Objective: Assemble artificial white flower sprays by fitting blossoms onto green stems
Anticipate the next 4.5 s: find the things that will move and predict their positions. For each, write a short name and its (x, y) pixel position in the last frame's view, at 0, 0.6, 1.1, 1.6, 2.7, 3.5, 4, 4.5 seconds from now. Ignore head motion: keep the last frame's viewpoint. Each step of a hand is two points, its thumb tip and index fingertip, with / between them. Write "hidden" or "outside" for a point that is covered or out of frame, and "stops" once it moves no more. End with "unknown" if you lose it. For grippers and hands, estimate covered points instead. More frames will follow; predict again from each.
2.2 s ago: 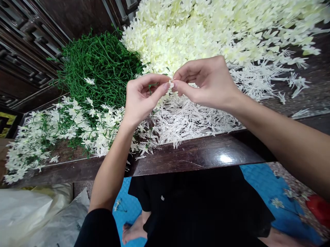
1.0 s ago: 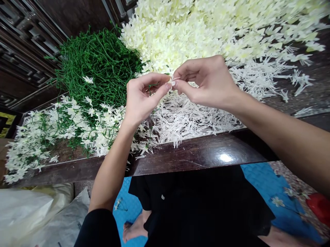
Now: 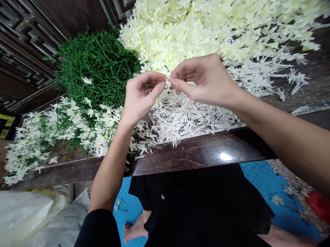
right hand: (164, 90)/(172, 89) (166, 89)/(170, 89) (168, 88)/(172, 90) (166, 93)/(168, 85) (161, 94)/(169, 89) (161, 90)/(165, 82) (163, 90)/(160, 91) (163, 92)/(165, 89)

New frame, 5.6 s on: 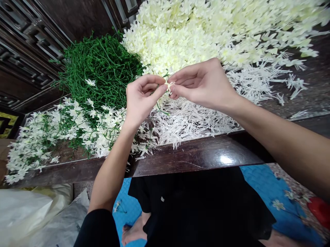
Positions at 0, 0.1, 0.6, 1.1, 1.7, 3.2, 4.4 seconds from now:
small cream-white blossom: (168, 85) (169, 86) (172, 86) (172, 87) (170, 91) (175, 76) (170, 90)
white plastic stamen: (171, 84) (172, 84) (176, 83) (176, 83) (174, 88) (180, 73) (175, 86)
branched green stem: hidden hidden (153, 89) (155, 84) (158, 90) (149, 67) (158, 91)
left hand: (168, 86)/(165, 85) (169, 87)/(166, 86) (153, 71)/(154, 64) (161, 81)/(156, 65) (167, 88)/(167, 87) (151, 71)/(149, 71) (167, 87)/(170, 87)
right hand: (166, 94)/(167, 89) (167, 94)/(168, 91) (170, 91)/(172, 89) (168, 94)/(173, 89) (162, 100)/(169, 95) (164, 83)/(175, 83) (164, 97)/(169, 94)

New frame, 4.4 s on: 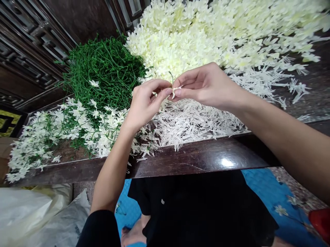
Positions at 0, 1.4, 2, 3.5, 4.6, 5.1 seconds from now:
left hand: (170, 89)/(172, 89) (169, 95)/(170, 100) (168, 96)/(167, 107) (167, 96)/(166, 104) (167, 95)/(167, 101) (167, 92)/(167, 97)

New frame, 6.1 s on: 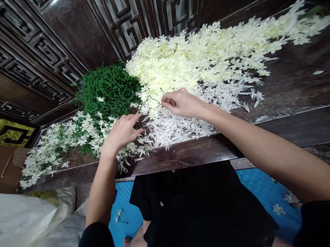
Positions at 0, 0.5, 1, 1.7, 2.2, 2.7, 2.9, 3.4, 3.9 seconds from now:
branched green stem: hidden (146, 102) (146, 99) (150, 103) (152, 105) (153, 104) (153, 105) (144, 98) (148, 100)
left hand: (142, 129)/(142, 115) (143, 112)/(144, 109) (143, 108)/(145, 99) (150, 107)/(152, 108) (153, 110)/(157, 108) (154, 106)/(152, 91) (151, 103)/(153, 101) (142, 98)/(143, 93) (157, 107)/(158, 106)
right hand: (160, 105)/(162, 109) (162, 105)/(164, 110) (164, 105)/(165, 110) (159, 112)/(156, 113) (155, 110)/(158, 110) (155, 112)/(158, 112) (156, 111)/(156, 113) (158, 121)/(160, 124) (154, 110)/(155, 109)

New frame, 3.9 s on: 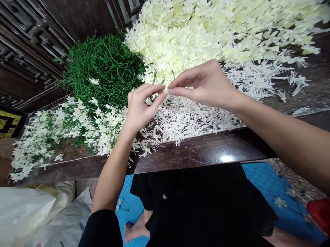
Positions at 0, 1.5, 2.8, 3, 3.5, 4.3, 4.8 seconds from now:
small cream-white blossom: (167, 89) (159, 98) (157, 91) (157, 90) (158, 89) (165, 94) (162, 91)
white plastic stamen: hidden hidden hidden hidden (166, 107) (170, 89) (169, 87)
left hand: (167, 92)/(168, 91) (157, 99)/(160, 99) (154, 90)/(156, 93) (155, 90)/(156, 94) (158, 90)/(157, 92) (165, 97)/(164, 96) (162, 93)/(162, 96)
right hand: (165, 95)/(164, 94) (171, 104)/(168, 107) (165, 112)/(164, 106) (167, 116)/(165, 117) (169, 111)/(164, 113) (168, 91)/(168, 89) (162, 91)/(168, 92)

